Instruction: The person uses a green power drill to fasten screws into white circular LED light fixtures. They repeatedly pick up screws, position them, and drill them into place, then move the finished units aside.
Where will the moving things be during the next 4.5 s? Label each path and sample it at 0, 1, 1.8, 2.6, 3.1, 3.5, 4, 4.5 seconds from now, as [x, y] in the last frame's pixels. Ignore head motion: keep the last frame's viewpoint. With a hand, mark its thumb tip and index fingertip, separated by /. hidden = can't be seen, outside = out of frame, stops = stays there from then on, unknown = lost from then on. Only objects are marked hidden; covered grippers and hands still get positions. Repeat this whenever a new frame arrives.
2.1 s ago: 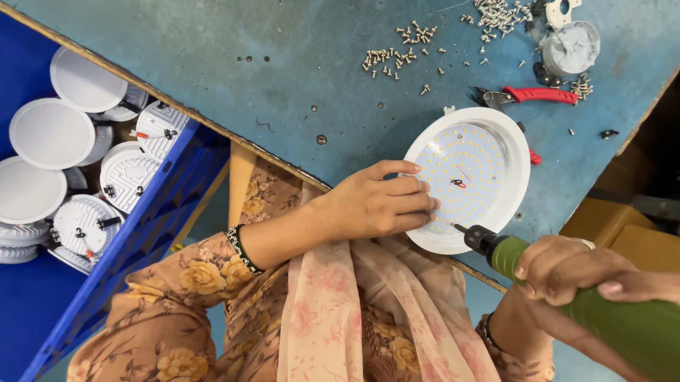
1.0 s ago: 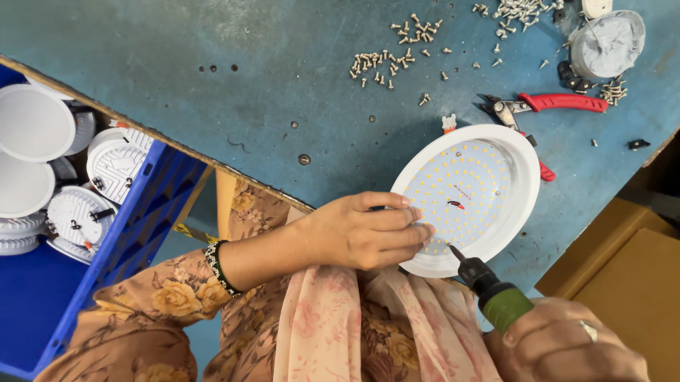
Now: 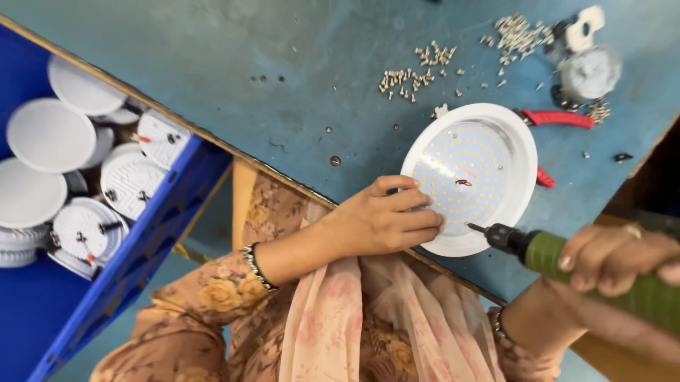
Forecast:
green power drill: [584, 265] outside outside outside outside outside outside outside
white round LED fixture: [469, 179] [532, 289] [532, 289] [532, 289] [510, 246] [483, 237] [476, 238] [539, 328]
left hand: [424, 226]/[429, 228] [359, 215]/[348, 125] outside unknown
right hand: outside/[652, 276] outside outside outside outside outside outside outside

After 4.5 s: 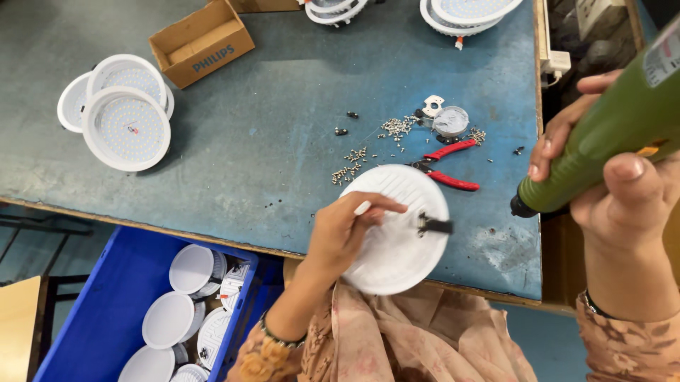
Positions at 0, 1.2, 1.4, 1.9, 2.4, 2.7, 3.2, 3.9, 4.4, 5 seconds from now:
green power drill: [606, 127] [531, 169] [527, 174] [514, 176] [506, 178] [504, 171] [495, 161] [503, 150] [532, 103] [438, 71]
small black cable clamp: [375, 201] [375, 201] [375, 201] [375, 201] [375, 201] [375, 201] [375, 201] [375, 201] [389, 212] [362, 204]
left hand: [376, 209]/[385, 202] [427, 250]/[407, 196] [398, 241]/[383, 193] [415, 244]/[404, 208] [414, 247]/[403, 209] [415, 247]/[402, 207] [415, 246]/[404, 213] [417, 247]/[404, 211] [405, 216]/[403, 209] [380, 213]/[382, 202]
right hand: [620, 163]/[589, 102] [564, 197]/[492, 152] [567, 202]/[495, 157] [559, 203]/[485, 163] [545, 204]/[479, 159] [541, 193]/[479, 151] [536, 183]/[464, 151] [532, 184]/[466, 153] [485, 182]/[486, 131] [418, 218]/[419, 202]

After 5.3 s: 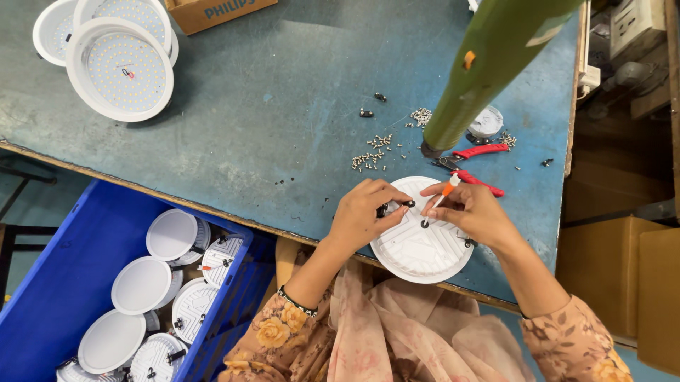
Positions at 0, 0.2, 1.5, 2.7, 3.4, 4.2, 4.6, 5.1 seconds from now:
green power drill: [494, 62] [494, 62] [494, 62] [553, 154] [535, 151] [530, 156] [530, 155] [523, 155]
white round LED fixture: [422, 229] [423, 228] [427, 219] [431, 212] stops
small black cable clamp: [408, 204] [408, 204] [433, 206] [438, 199] stops
left hand: [404, 211]/[406, 200] [404, 212]/[406, 201] [428, 209]/[429, 205] [434, 203]/[435, 201] stops
right hand: [432, 214]/[426, 199] [434, 215]/[431, 206] [434, 186]/[439, 194] [648, 187]/[560, 126] [594, 185]/[529, 141] [604, 193]/[529, 142] [601, 183]/[518, 144] [592, 186]/[520, 141]

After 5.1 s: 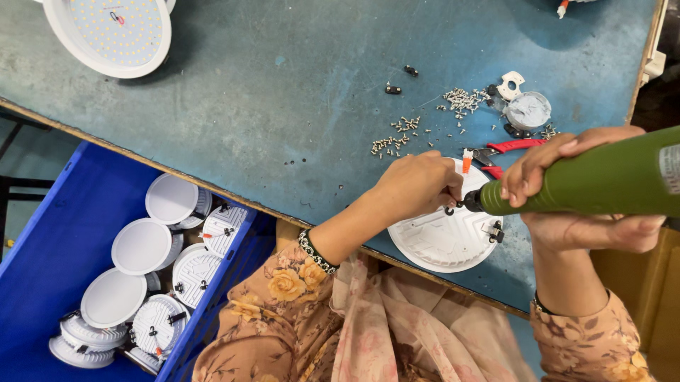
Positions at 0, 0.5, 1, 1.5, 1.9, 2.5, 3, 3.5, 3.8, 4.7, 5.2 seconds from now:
green power drill: [586, 180] [583, 175] [583, 194] [568, 190] [556, 175] [632, 184] outside outside [624, 214] [599, 202] [584, 195]
white round LED fixture: [445, 214] [445, 215] [443, 219] [438, 221] [437, 219] [439, 249] [399, 68] outside outside stops
white round LED fixture: [107, 21] [107, 21] [107, 21] [107, 21] [107, 21] [107, 21] [107, 21] [107, 21] [107, 21] [78, 35] [204, 95]
white round LED fixture: outside outside outside outside outside outside outside outside outside outside [285, 45]
small black cable clamp: [458, 204] [456, 203] [449, 205] [438, 208] [439, 225] [439, 225] hidden hidden hidden hidden hidden
left hand: [451, 207]/[451, 202] [450, 202]/[450, 202] [443, 230]/[454, 197] [442, 232]/[448, 200] [442, 230]/[443, 190] [419, 290]/[449, 262] [366, 86]/[366, 79] outside outside [176, 21]/[169, 15] [301, 103]/[304, 86]
right hand: [670, 230]/[574, 152] [668, 222]/[567, 151] outside/[577, 180] [669, 252]/[560, 172] [643, 218]/[542, 152] outside/[645, 158] outside outside outside/[652, 182] unknown

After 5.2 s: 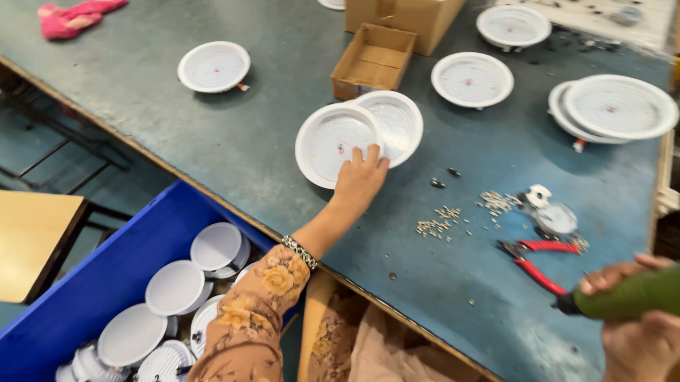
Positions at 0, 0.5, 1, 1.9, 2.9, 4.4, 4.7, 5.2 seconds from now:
green power drill: [627, 297] outside outside stops
white round LED fixture: [339, 146] [436, 201] [555, 337] [512, 296] [505, 321] [494, 330] [492, 329] [488, 328]
white round LED fixture: [385, 127] [445, 153] stops
small open Philips cardboard box: [374, 64] [409, 76] stops
left hand: [375, 171]/[381, 159] [403, 222]/[411, 217] [476, 345]/[495, 336] [475, 335]/[485, 318] [486, 369]/[517, 356] [500, 369]/[531, 342] [503, 367]/[531, 336] [506, 367]/[528, 330]
right hand: [664, 315]/[635, 276] outside [640, 365]/[599, 325] [558, 338]/[511, 313] [552, 345]/[523, 336] [543, 343]/[519, 332] stops

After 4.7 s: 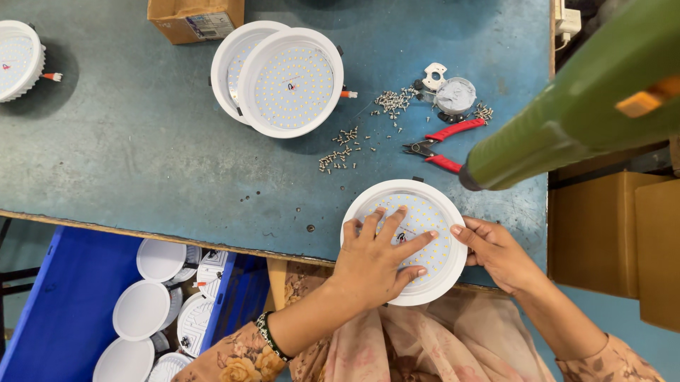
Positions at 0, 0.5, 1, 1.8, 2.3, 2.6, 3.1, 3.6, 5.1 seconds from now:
green power drill: [584, 111] [584, 111] [584, 111] [584, 111] [596, 42] [605, 76] [578, 160] [567, 185] [570, 175]
left hand: [421, 271]/[434, 234] [424, 270]/[432, 229] [421, 275]/[432, 234] [424, 279]/[434, 238] [360, 172]/[352, 165] [352, 162]/[351, 157] [401, 212]/[399, 197] [414, 233]/[409, 207] [433, 220]/[437, 185]
right hand: [456, 227]/[438, 226] [455, 228]/[438, 228] [458, 227]/[441, 228] [460, 226]/[443, 227] [585, 95]/[623, 20] outside/[623, 36] outside/[543, 166] outside/[541, 187] [638, 230]/[521, 175]

